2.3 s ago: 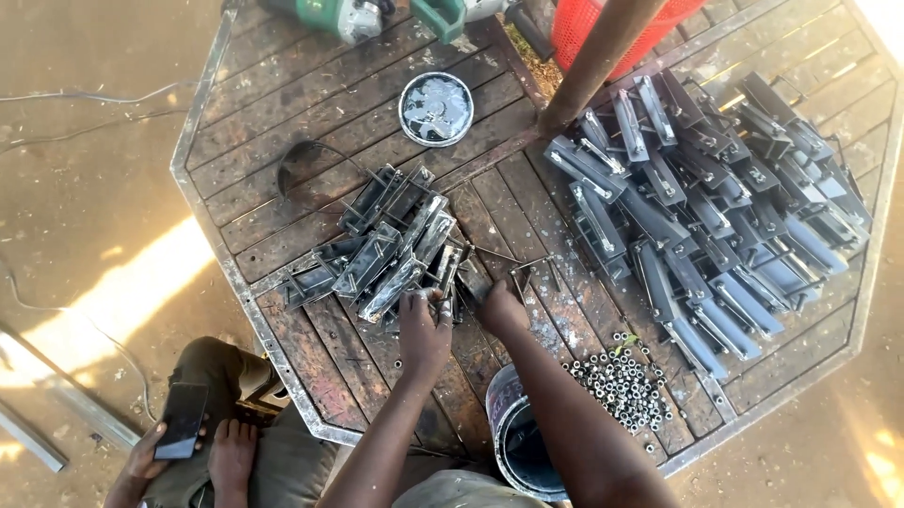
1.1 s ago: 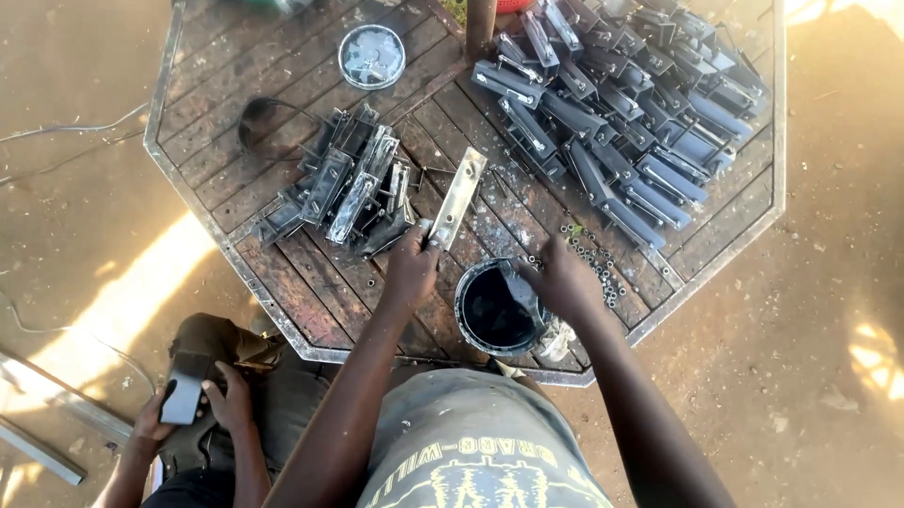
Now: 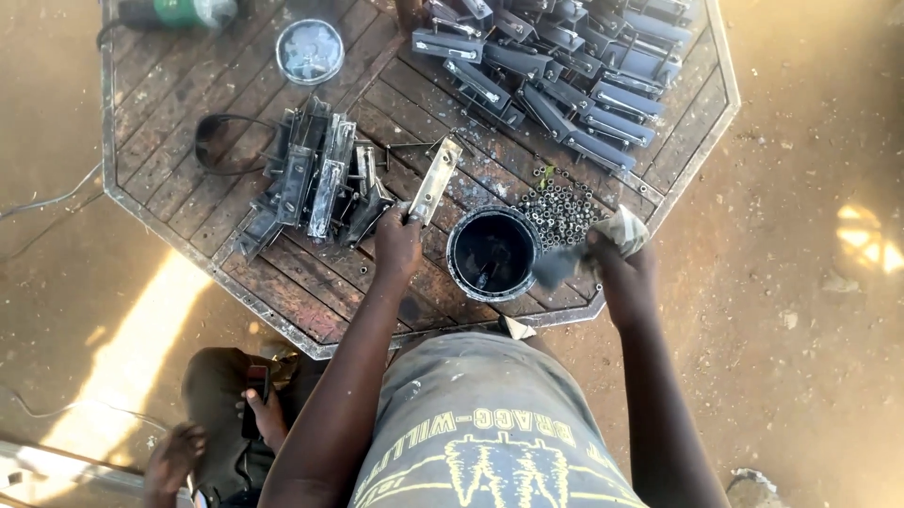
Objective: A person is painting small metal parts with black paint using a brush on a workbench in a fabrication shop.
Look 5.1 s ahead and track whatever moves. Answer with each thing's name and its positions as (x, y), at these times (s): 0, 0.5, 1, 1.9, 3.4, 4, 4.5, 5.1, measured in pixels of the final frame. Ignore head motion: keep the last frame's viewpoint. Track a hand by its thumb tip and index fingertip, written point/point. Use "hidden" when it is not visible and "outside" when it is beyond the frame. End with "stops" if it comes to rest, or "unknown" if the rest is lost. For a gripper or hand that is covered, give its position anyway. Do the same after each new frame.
metal angle bracket with holes: (435, 181) (440, 172) (458, 159) (459, 167) (470, 196) (469, 196) (476, 181) (483, 183)
paint brush with cloth-wrapped handle: (586, 251) (538, 247) (483, 234) (528, 239) (536, 193) (587, 195) (495, 206) (502, 228)
left hand: (416, 218)/(421, 214) (419, 212)/(423, 207) (431, 186)/(438, 180) (429, 181)/(438, 179) (432, 205)/(446, 201) (430, 200)/(443, 199) (424, 199)/(439, 198) (441, 194)/(455, 186)
right hand: (585, 239)/(588, 236) (524, 250)/(533, 251) (475, 241)/(480, 225) (522, 227)/(534, 239) (521, 192)/(530, 188) (585, 190)/(604, 192) (478, 206)/(486, 191) (490, 212)/(495, 209)

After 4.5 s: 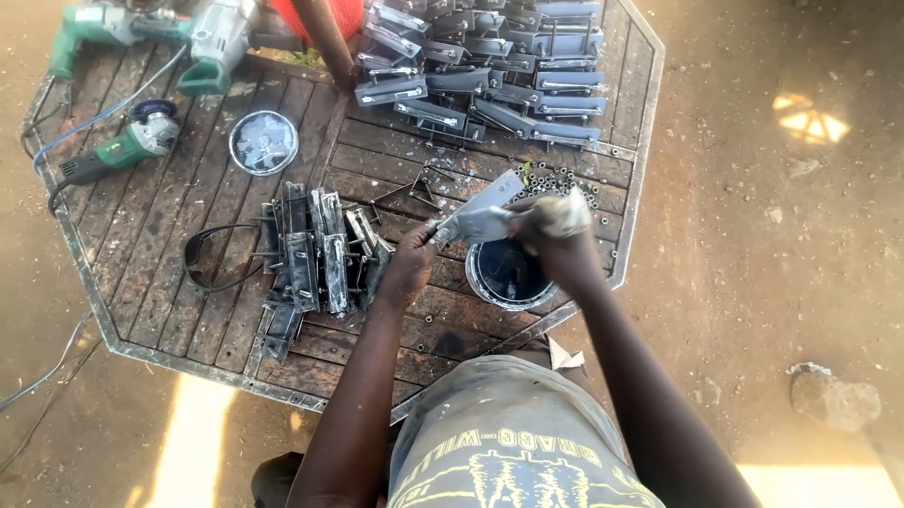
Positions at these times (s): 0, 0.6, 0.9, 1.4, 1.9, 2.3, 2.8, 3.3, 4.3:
metal angle bracket with holes: (480, 203) (490, 203) (480, 208) (487, 208) (489, 212) (485, 207) (498, 197) (513, 214) (489, 171)
paint brush with cloth-wrapped handle: (523, 220) (537, 237) (544, 223) (538, 226) (630, 184) (561, 227) (541, 249) (629, 182) (569, 229)
left hand: (440, 238)/(451, 231) (456, 228)/(463, 215) (451, 231)/(463, 225) (451, 239)/(462, 238) (449, 236)/(459, 239) (451, 235)/(453, 245) (461, 227)/(457, 238) (469, 237)/(463, 250) (469, 212)/(475, 212)
right hand: (507, 226)/(508, 210) (519, 227)/(523, 223) (526, 226)/(533, 219) (523, 233)/(527, 231) (628, 179)/(636, 179) (559, 227)/(560, 214) (521, 248)/(525, 240) (614, 179)/(620, 174) (551, 240)/(558, 235)

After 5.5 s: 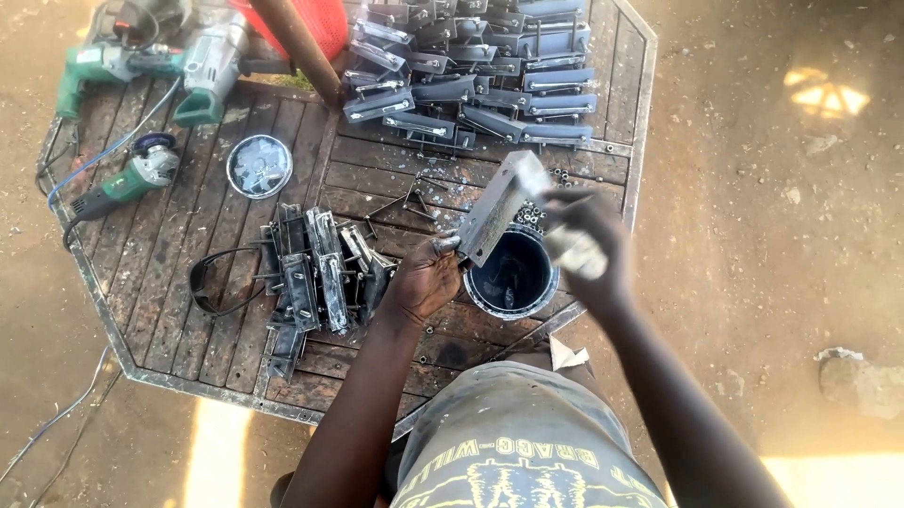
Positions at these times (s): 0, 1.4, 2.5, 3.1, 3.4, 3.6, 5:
metal angle bracket with holes: (496, 207) (485, 226) (449, 240) (403, 235) (402, 231) (405, 231) (484, 250)
paint brush with cloth-wrapped handle: (558, 219) (556, 194) (446, 275) (511, 246) (492, 258) (515, 248) (564, 234)
left hand: (466, 238)/(469, 231) (453, 250)/(451, 252) (438, 260)/(449, 270) (393, 262)/(397, 271) (384, 255)/(391, 264) (387, 254)/(396, 266) (447, 265)/(459, 276)
right hand: (543, 228)/(551, 223) (558, 208)/(559, 190) (453, 261)/(457, 268) (502, 259)/(517, 256) (493, 272)/(495, 252) (510, 254)/(520, 244) (568, 226)/(582, 222)

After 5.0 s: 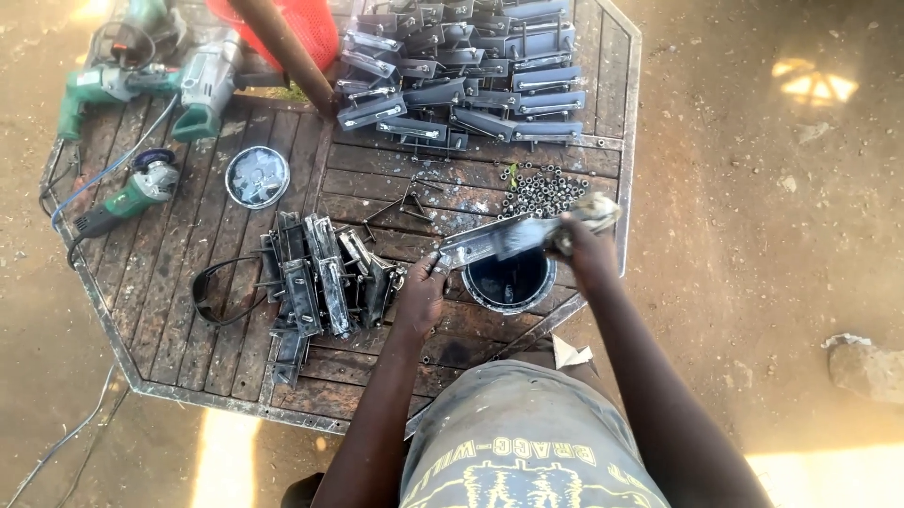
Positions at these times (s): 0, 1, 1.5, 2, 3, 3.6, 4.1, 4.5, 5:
metal angle bracket with holes: (479, 244) (477, 248) (486, 236) (476, 236) (478, 204) (470, 211) (481, 200) stops
paint brush with cloth-wrapped handle: (558, 226) (579, 226) (515, 253) (511, 227) (500, 230) (550, 188) (500, 228) (595, 180) (573, 177)
left hand: (444, 261)/(456, 271) (446, 266)/(457, 272) (457, 257)/(468, 265) (454, 248)/(461, 254) (440, 234)/(451, 240) (438, 236)/(445, 245) (444, 232)/(450, 243) (430, 231)/(441, 229) (448, 216)/(461, 218)
right hand: (560, 217)/(575, 213) (580, 231)/(588, 225) (510, 266)/(498, 244) (502, 233)/(500, 219) (491, 235)/(497, 226) (543, 190)/(544, 192) (495, 239)/(486, 224) (586, 188)/(586, 172) (574, 181)/(567, 171)

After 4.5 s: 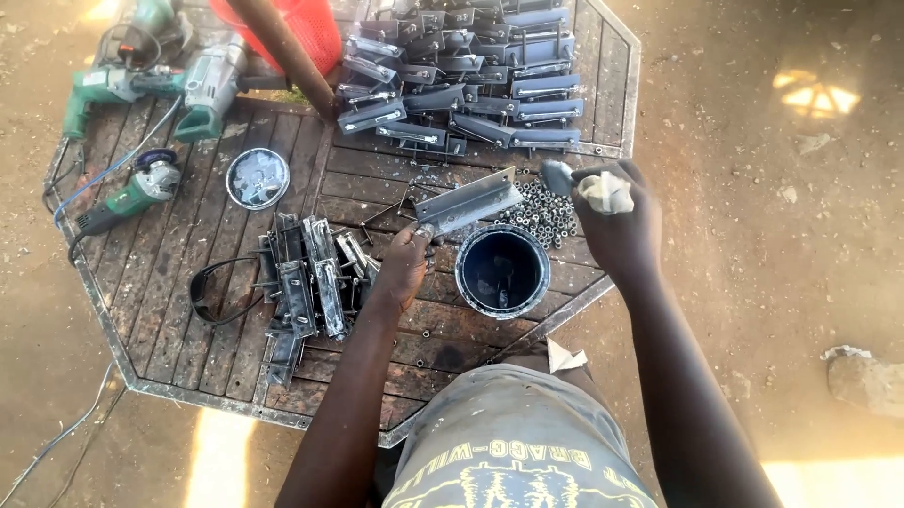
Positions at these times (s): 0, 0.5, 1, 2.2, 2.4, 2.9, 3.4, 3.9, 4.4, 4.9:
metal angle bracket with holes: (468, 202) (470, 205) (471, 201) (479, 199) (485, 201) (479, 193) (447, 193) (438, 208) (414, 203) (391, 213)
paint brush with cloth-wrapped handle: (585, 186) (563, 184) (528, 206) (593, 173) (538, 185) (564, 181) (589, 188) (514, 185) (567, 226) (534, 252)
left hand: (423, 234)/(434, 233) (441, 220)/(455, 222) (439, 219)/(443, 214) (439, 222)/(453, 221) (452, 216)/(468, 220) (435, 221)/(450, 218) (413, 227)/(427, 235) (412, 231)/(422, 237) (386, 237)/(394, 246) (366, 248)/(375, 255)
right hand: (576, 195)/(575, 178) (563, 187)/(557, 177) (517, 220)/(512, 204) (593, 176)/(595, 171) (541, 189)/(545, 181) (561, 181)/(572, 165) (615, 178)/(615, 176) (511, 189)/(515, 173) (582, 228)/(586, 214) (540, 266)/(555, 259)

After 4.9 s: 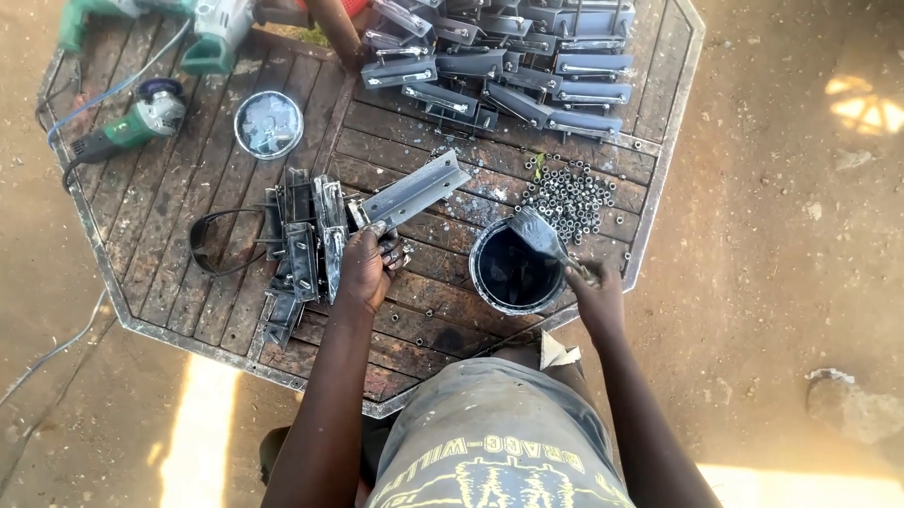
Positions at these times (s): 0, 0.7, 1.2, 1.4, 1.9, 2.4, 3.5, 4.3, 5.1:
metal angle bracket with holes: (415, 193) (358, 171) (345, 159) (325, 154) (325, 144) (352, 127) (451, 130) (464, 119) (422, 136)
paint brush with cloth-wrapped handle: (554, 248) hidden hidden hidden (541, 237) (541, 237) (523, 129) (533, 144) (552, 256)
dark metal U-bolt clamp: hidden (409, 154) (443, 184) (447, 199) (431, 111) (472, 123) hidden hidden hidden
left hand: (383, 228)/(392, 237) (321, 212)/(329, 216) (312, 195)/(331, 207) (336, 202)/(340, 205) (357, 196)/(353, 205) (379, 191)/(369, 201) (441, 202)/(433, 211) (450, 191)/(440, 203) (420, 197)/(410, 204)
right hand: (563, 270)/(578, 264) (433, 170)/(419, 153) (460, 189)/(456, 185) (465, 207)/(462, 200) (442, 130)/(435, 130) (483, 140)/(483, 130) (556, 120)/(542, 122) (576, 146)/(569, 132) (550, 268)/(578, 251)

